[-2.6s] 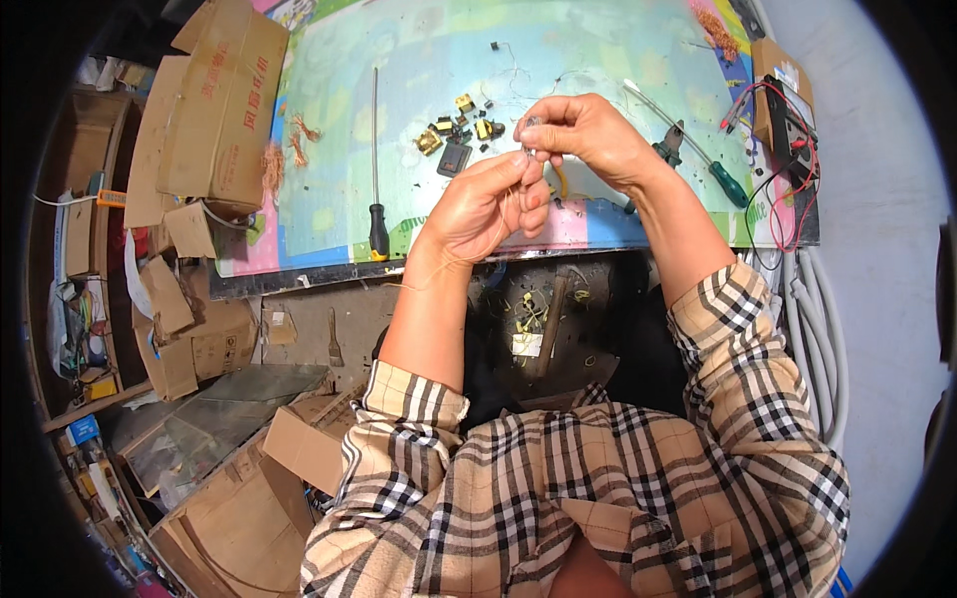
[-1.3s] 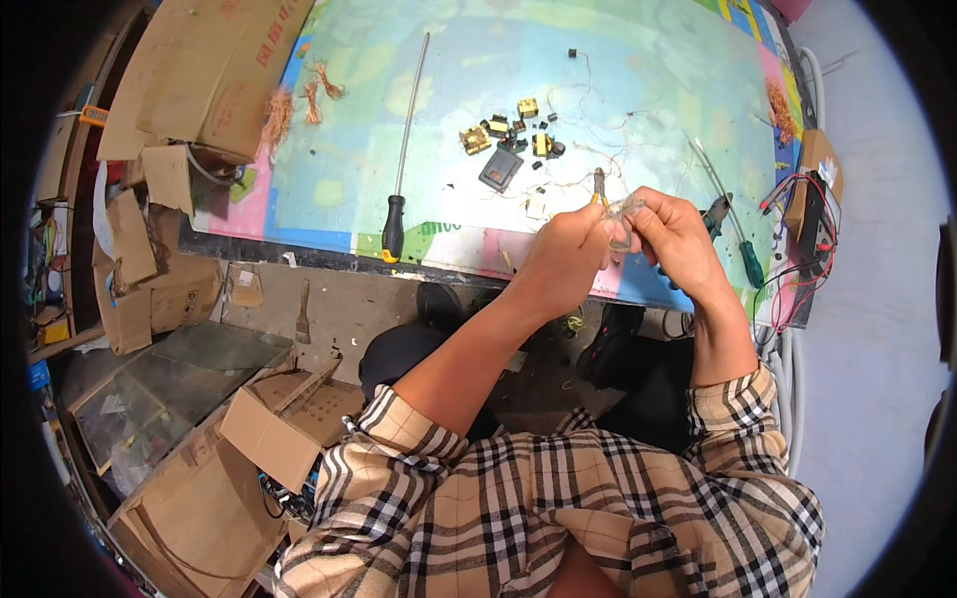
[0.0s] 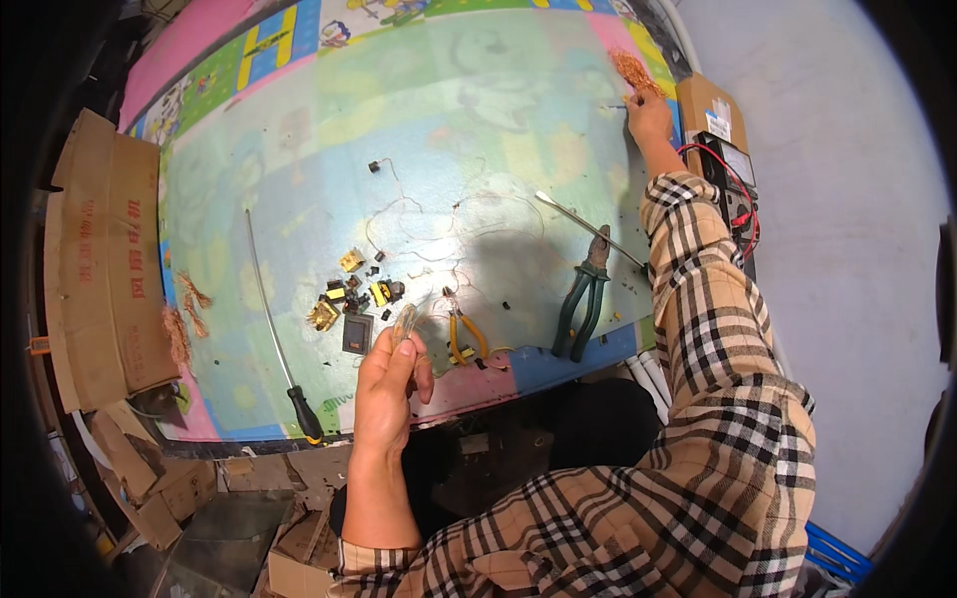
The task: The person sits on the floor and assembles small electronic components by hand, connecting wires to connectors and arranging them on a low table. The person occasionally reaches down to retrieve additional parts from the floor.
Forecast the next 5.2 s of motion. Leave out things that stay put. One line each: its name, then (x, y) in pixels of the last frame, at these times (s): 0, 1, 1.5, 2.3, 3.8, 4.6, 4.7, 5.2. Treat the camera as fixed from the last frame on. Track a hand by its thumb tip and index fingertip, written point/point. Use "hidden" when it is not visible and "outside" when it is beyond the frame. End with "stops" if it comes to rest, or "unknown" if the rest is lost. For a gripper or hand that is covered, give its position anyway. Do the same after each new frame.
small silver and copper wire coil: (404, 324) (329, 457) (336, 509) (350, 520) (454, 513) (426, 448) (448, 476) (500, 354)
left hand: (409, 338)/(418, 346) (354, 367)/(385, 365) (365, 417)/(387, 414) (377, 423)/(394, 436) (467, 409)/(461, 392) (436, 358)/(433, 359) (450, 373)/(443, 371) (480, 387)/(459, 374)
right hand: (627, 99)/(633, 102) (401, 364)/(378, 342) (393, 413)/(369, 397) (430, 394)/(416, 384) (498, 409)/(499, 403) (495, 393)/(496, 387) (495, 400)/(497, 392) (516, 342)/(522, 354)

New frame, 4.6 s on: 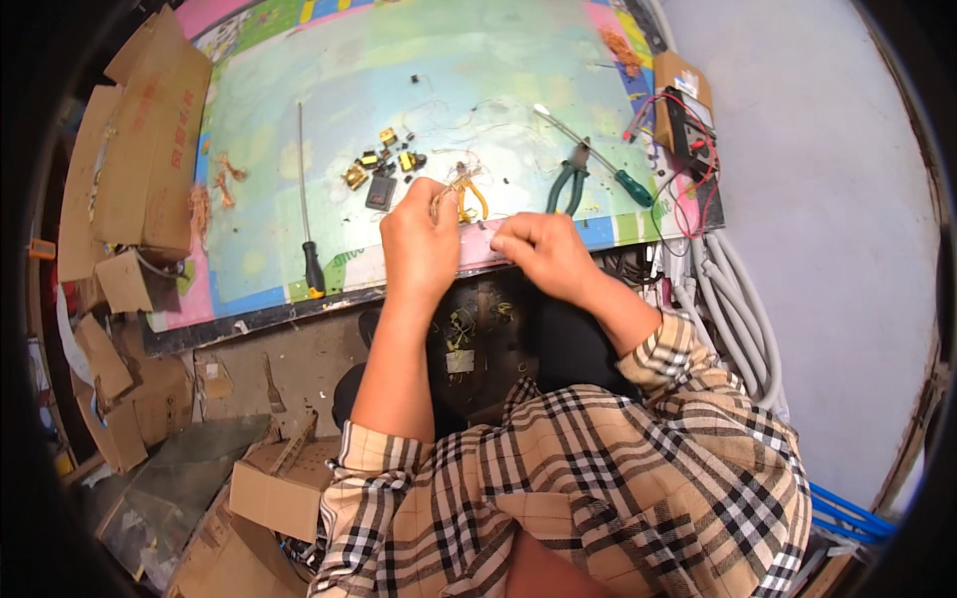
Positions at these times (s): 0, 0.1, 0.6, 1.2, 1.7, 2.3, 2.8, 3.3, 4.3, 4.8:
small silver and copper wire coil: (453, 185) (470, 234) (527, 141) (574, 69) stops
bunch of long thin copper wire strands: (453, 138) (453, 138) (453, 138) (453, 138) (453, 138) (438, 197) (393, 173) (341, 170) (373, 166) (378, 161)
left hand: (451, 194)/(447, 204) (458, 228)/(450, 232) (486, 238)/(467, 226) (458, 244)/(440, 238) (443, 218)/(430, 221) (414, 182)/(439, 194) (409, 182)/(415, 169) (322, 184)/(337, 179) (322, 172)/(350, 198) (361, 164)/(403, 164)
right hand: (500, 243)/(501, 243) (502, 238)/(504, 235) (520, 206)/(524, 226) (546, 113)/(550, 109) (519, 153)/(524, 155) (452, 213)/(465, 219) (425, 173)/(420, 188) (463, 107)/(468, 103) (463, 91)/(475, 91) (417, 151)/(421, 146)

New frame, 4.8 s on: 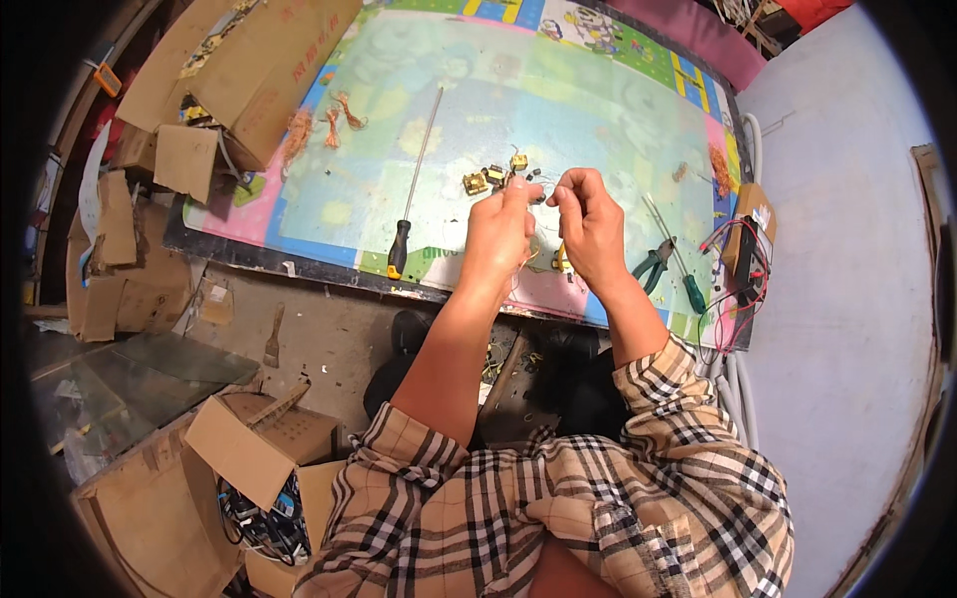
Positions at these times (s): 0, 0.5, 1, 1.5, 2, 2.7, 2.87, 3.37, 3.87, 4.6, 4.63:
bunch of long thin copper wire strands: (532, 182) (515, 213) (509, 193) (509, 197) (462, 208) (453, 239) (482, 195) (522, 222) (534, 234) (532, 252) (535, 252)
left hand: (517, 176)/(541, 193) (518, 178)/(534, 196) (504, 157)/(522, 184) (504, 151)/(530, 181) (371, 139)/(392, 169) (421, 156)/(444, 183) (472, 155)/(500, 185) (525, 217)/(520, 241) (536, 225)/(536, 245) (552, 218)/(554, 245) (560, 226)/(558, 252)
right hand: (560, 190)/(563, 187) (531, 229)/(536, 221) (557, 214)/(536, 223) (531, 242)/(525, 237) (584, 229)/(585, 247) (572, 248)/(552, 210) (517, 256)/(505, 250) (554, 244)/(552, 260) (561, 245)/(551, 247) (549, 239)/(545, 233) (552, 240)/(546, 232)

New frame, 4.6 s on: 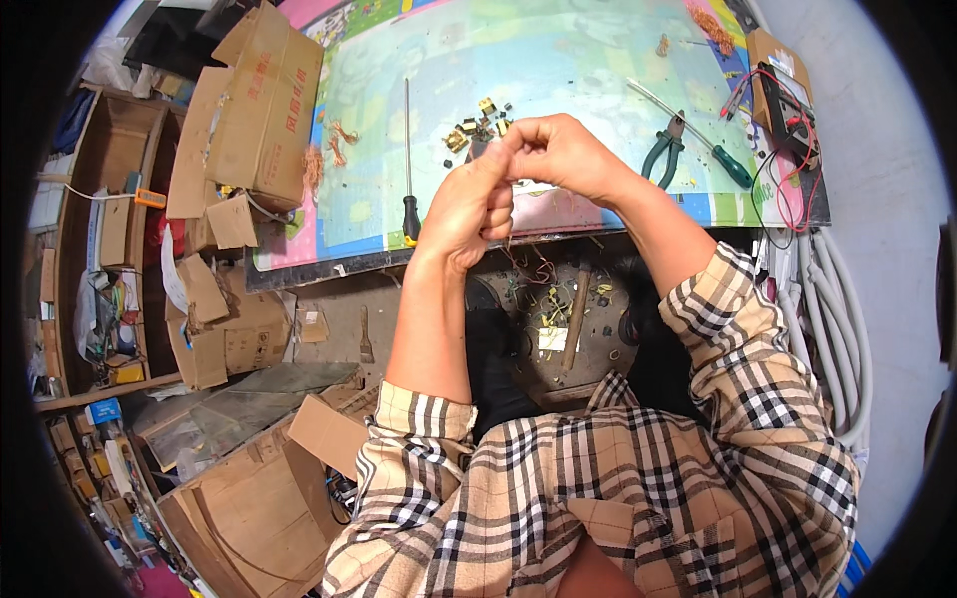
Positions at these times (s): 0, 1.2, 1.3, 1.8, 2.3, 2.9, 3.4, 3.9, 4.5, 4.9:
bunch of long thin copper wire strands: (502, 187) (451, 118) (446, 121) (515, 156) (476, 135) (409, 130) (514, 139) (532, 179) (514, 208) (501, 184)
left hand: (500, 150)/(516, 178) (442, 134)/(458, 143) (438, 137)/(455, 146) (504, 170)/(514, 188) (468, 144)/(476, 166) (415, 142)/(427, 154) (509, 164)/(516, 185) (518, 182)/(522, 202) (503, 204)/(501, 217) (497, 187)/(483, 196)
right hand: (504, 167)/(501, 162) (495, 187)/(496, 201) (503, 181)/(505, 197) (527, 149)/(521, 156) (531, 138)/(526, 147) (511, 168)/(507, 172) (539, 131)/(538, 137) (534, 162)/(534, 161) (528, 189)/(531, 186) (521, 196)/(522, 189)

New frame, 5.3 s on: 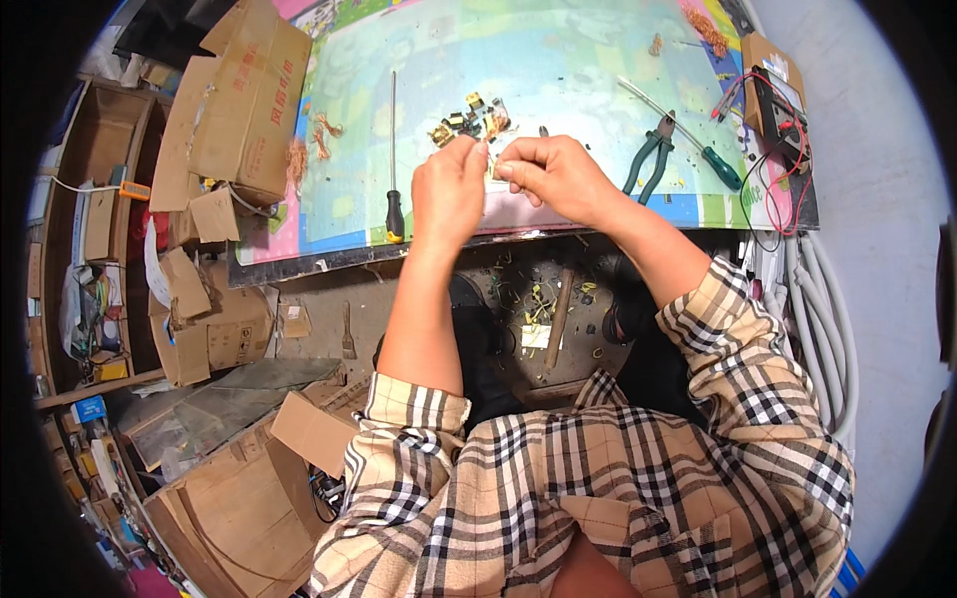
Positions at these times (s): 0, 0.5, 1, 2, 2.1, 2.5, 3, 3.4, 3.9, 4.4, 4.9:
bunch of long thin copper wire strands: (492, 130) (496, 135) (538, 211) (502, 152) (480, 144) (472, 174) (494, 193) (424, 158) (370, 160) (469, 153) (305, 186)
left hand: (484, 151)/(481, 167) (493, 162)/(492, 184) (513, 193)/(513, 204) (495, 172)/(497, 186) (485, 170)/(486, 173) (470, 171)/(465, 178) (477, 193)/(470, 200) (413, 175)/(414, 192) (372, 175)/(387, 179) (453, 178)/(464, 190) (314, 206)/(328, 211)
right hand: (503, 169)/(504, 176) (515, 167)/(516, 177) (525, 182)/(528, 177) (523, 169)/(523, 175) (517, 176)/(519, 180) (511, 183)/(511, 183) (518, 211)/(517, 212) (531, 175)/(529, 175) (502, 169)/(508, 164) (506, 130)/(510, 129) (436, 149)/(444, 145)

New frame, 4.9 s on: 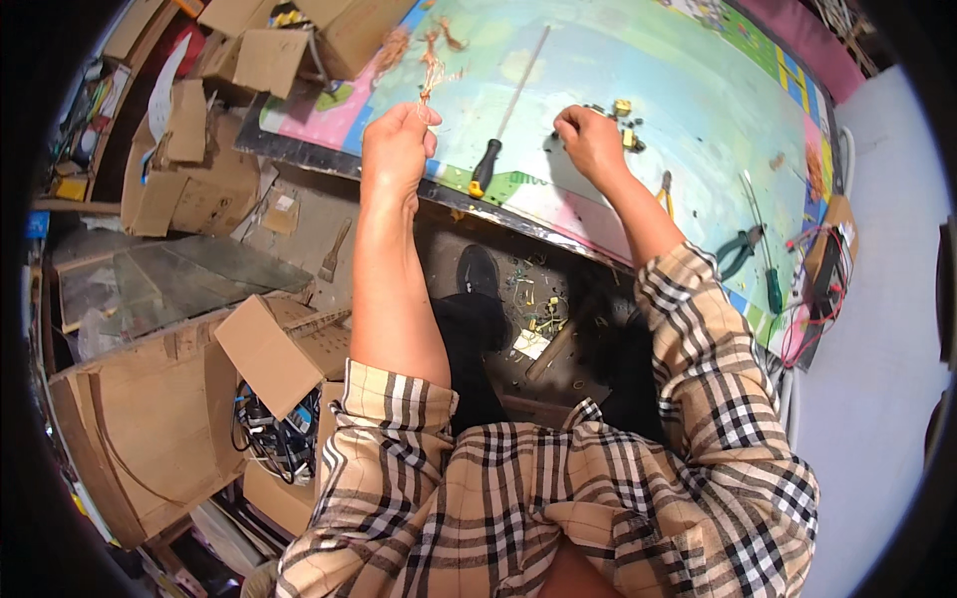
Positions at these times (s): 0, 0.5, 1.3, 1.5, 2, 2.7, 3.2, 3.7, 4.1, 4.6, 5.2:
bunch of long thin copper wire strands: (429, 79) (398, 69) (616, 139) (633, 159) (625, 151) (647, 150) (653, 186) (644, 178) (649, 244) (641, 252) (621, 180)
left hand: (426, 106)/(438, 120) (401, 104)/(417, 114) (594, 153)/(589, 173) (608, 166)/(594, 182) (602, 165)/(593, 175) (625, 166)/(617, 165) (647, 193)/(634, 202) (641, 185)/(633, 197) (640, 233)/(622, 247) (625, 239)/(610, 244) (618, 226)/(615, 194)
right hand: (555, 124)/(560, 124) (551, 65)/(557, 65) (648, 170)/(666, 135) (648, 195)/(658, 146) (662, 214)/(664, 210) (644, 212)/(642, 209) (652, 205)/(642, 198) (651, 209)/(639, 207) (643, 217)/(639, 222) (632, 223)/(629, 228) (631, 199)/(619, 204)

